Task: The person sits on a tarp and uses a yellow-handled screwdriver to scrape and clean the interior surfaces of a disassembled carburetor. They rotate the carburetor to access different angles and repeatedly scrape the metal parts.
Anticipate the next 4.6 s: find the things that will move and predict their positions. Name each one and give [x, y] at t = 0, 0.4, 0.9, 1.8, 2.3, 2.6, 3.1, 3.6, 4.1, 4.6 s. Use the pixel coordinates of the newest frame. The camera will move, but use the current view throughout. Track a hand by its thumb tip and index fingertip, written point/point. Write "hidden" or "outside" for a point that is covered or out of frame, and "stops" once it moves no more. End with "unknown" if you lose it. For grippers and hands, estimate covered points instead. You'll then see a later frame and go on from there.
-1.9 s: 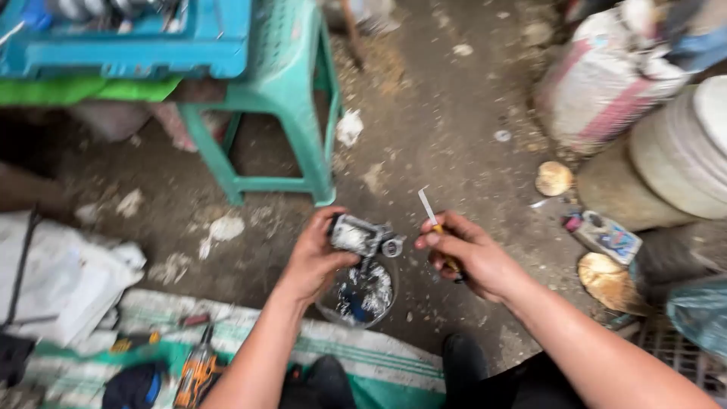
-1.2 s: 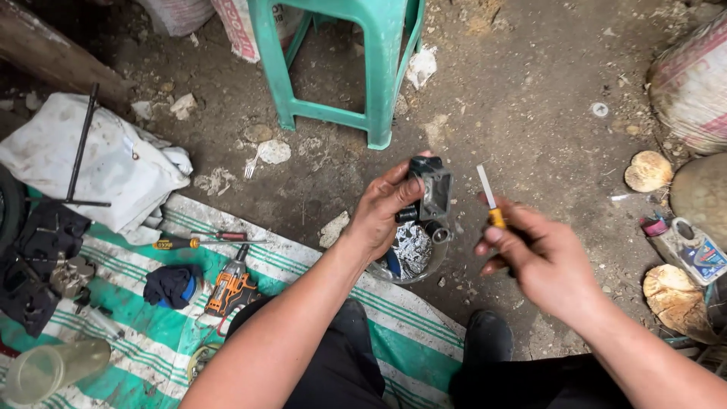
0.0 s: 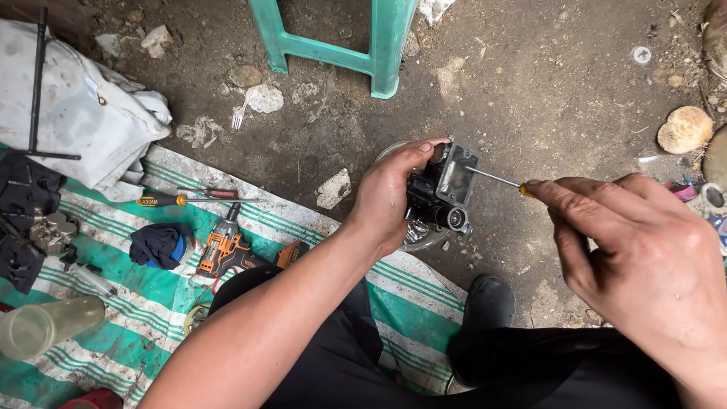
black metal carburetor body: [444, 187] [451, 197] [449, 201] [451, 201] [446, 192] [440, 182] [423, 174] [435, 176] stops
yellow-handled hooked screwdriver: [527, 189] [521, 190] [531, 195] [533, 188] [546, 174] [542, 184] [508, 214] [498, 210] [499, 201] [500, 200]
left hand: [425, 151]/[447, 141] [434, 160]/[456, 149] [436, 163]/[457, 153] [438, 163]/[461, 153] [431, 157]/[456, 148] [433, 142]/[441, 132] [426, 151]/[415, 127] [438, 165]/[431, 137] [436, 168]/[430, 147] [435, 166]/[429, 146]
right hand: [562, 208]/[526, 184] [553, 200]/[519, 187] [559, 201]/[530, 188] [564, 198]/[535, 180] [599, 179]/[554, 166] [575, 201]/[546, 177] [512, 231]/[486, 203] [501, 228]/[481, 188] [501, 219]/[482, 181] [503, 216]/[483, 180]

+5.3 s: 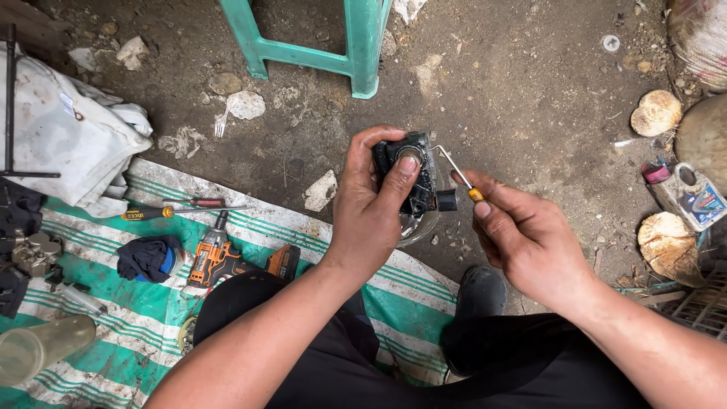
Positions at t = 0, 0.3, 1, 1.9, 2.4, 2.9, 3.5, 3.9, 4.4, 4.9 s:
black metal carburetor body: [410, 175] [406, 174] [403, 175] [405, 175] [406, 174] [407, 179] [397, 190] stops
left hand: [408, 159]/[402, 139] [404, 159]/[396, 140] [400, 159]/[394, 139] [403, 158]/[397, 140] [404, 156]/[399, 139] [399, 156]/[394, 141] [380, 152]/[389, 142] [388, 153]/[396, 147] stops

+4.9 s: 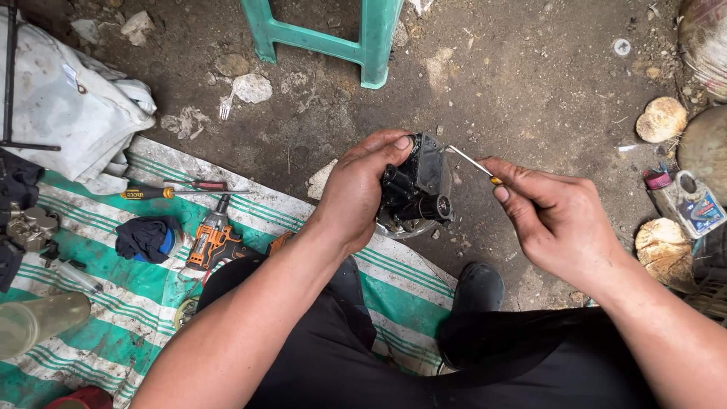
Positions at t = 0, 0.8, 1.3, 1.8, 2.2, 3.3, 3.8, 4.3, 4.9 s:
black metal carburetor body: [416, 183] [401, 154] [384, 148] [393, 181] [395, 180] [389, 177] [399, 185] [400, 190] [404, 196]
yellow-handled hooked screwdriver: [495, 181] [440, 189] [421, 192] [493, 204] [496, 190] [486, 179] [502, 175] stops
left hand: [406, 145]/[411, 138] [402, 125]/[405, 114] [381, 107]/[391, 100] [397, 139]/[407, 134] [396, 133]/[407, 131] [383, 133]/[401, 144] [402, 150]/[442, 159] [397, 161]/[433, 166] [412, 163]/[435, 191]
right hand: [499, 191]/[481, 164] [390, 191]/[393, 188] [416, 202]/[425, 205] [523, 224]/[489, 202] [508, 206]/[480, 182] [520, 192]/[479, 165] [532, 182]/[494, 160] [520, 174]/[486, 160] [524, 176]/[487, 166]

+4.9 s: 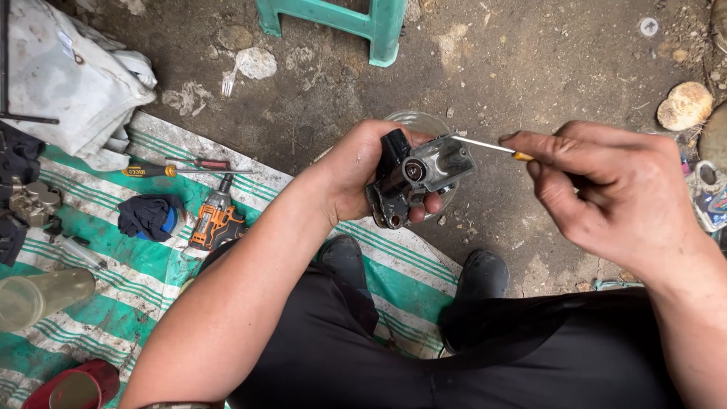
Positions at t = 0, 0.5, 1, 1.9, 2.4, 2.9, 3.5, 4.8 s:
black metal carburetor body: [415, 175] [416, 174] [437, 142] [389, 103] [383, 108] [381, 114] [380, 115] [380, 121]
yellow-handled hooked screwdriver: [520, 155] [553, 135] [512, 123] [485, 178] [460, 166] [458, 155] [457, 155] [455, 182]
left hand: [425, 140]/[447, 171] [426, 113]/[455, 167] [397, 110]/[439, 135] [389, 54]/[391, 64] [395, 65]/[388, 78] [379, 67]/[378, 79] [380, 77]/[375, 84] [381, 103]/[371, 92]
right hand: [544, 156]/[505, 144] [529, 166]/[526, 143] [470, 162]/[475, 130] [491, 196]/[474, 169] [465, 185]/[443, 147] [465, 173]/[443, 136] [463, 173]/[441, 137] [462, 197]/[443, 157]

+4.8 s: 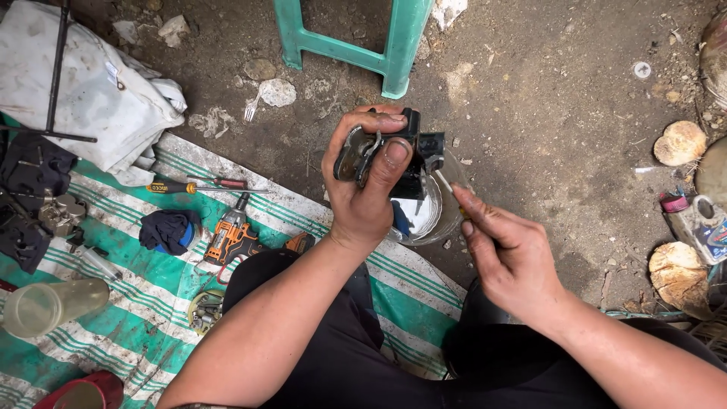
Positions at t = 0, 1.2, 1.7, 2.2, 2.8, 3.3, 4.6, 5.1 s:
black metal carburetor body: [398, 155] [401, 154] [401, 148] [406, 155] [381, 140] [395, 147] [440, 180] [439, 178]
yellow-handled hooked screwdriver: [461, 208] [463, 201] [491, 204] hidden hidden [513, 184] [483, 196] [482, 198]
left hand: [399, 140]/[390, 130] [392, 132]/[405, 122] [405, 123]/[406, 111] [396, 124]/[419, 110] [351, 91]/[401, 99] [379, 96]/[415, 115] [441, 140]/[456, 136] [441, 140]/[455, 133]
right hand: [467, 222]/[450, 186] [484, 225]/[459, 192] [511, 222]/[487, 194] [458, 209]/[442, 210] [426, 211]/[417, 200] [541, 209]/[512, 181] [514, 211]/[499, 197] [509, 219]/[497, 198]

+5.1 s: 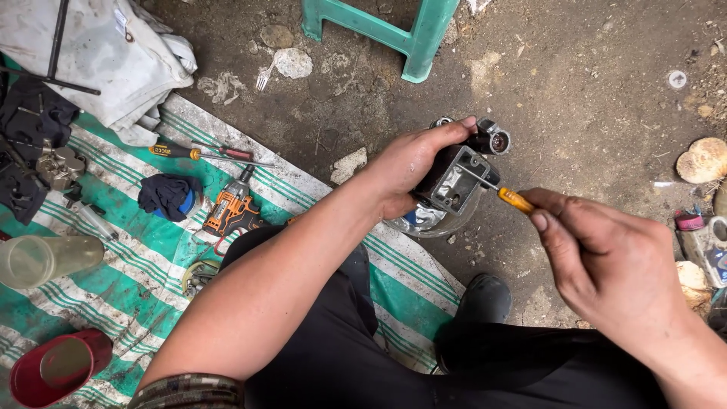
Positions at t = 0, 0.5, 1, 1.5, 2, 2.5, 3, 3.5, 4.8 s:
black metal carburetor body: [460, 170] [460, 168] [455, 170] [457, 159] [442, 150] [442, 155] [449, 159] [453, 163] [448, 152]
yellow-handled hooked screwdriver: [508, 195] [506, 194] [504, 195] [498, 196] [474, 210] [478, 211] [484, 200] [483, 218] [505, 210]
left hand: [468, 130]/[482, 124] [465, 127]/[481, 120] [464, 127]/[479, 123] [454, 104]/[478, 125] [423, 94]/[458, 109] [423, 95]/[455, 112] [439, 98]/[474, 119] [458, 108]/[466, 124] [453, 98]/[460, 112]
right hand: [534, 221]/[524, 197] [532, 219]/[524, 195] [534, 216]/[518, 196] [528, 221]/[515, 193] [491, 252]/[486, 202] [501, 245]/[484, 205] [507, 235]/[492, 191] [516, 251]/[488, 211] [538, 242]/[516, 205]

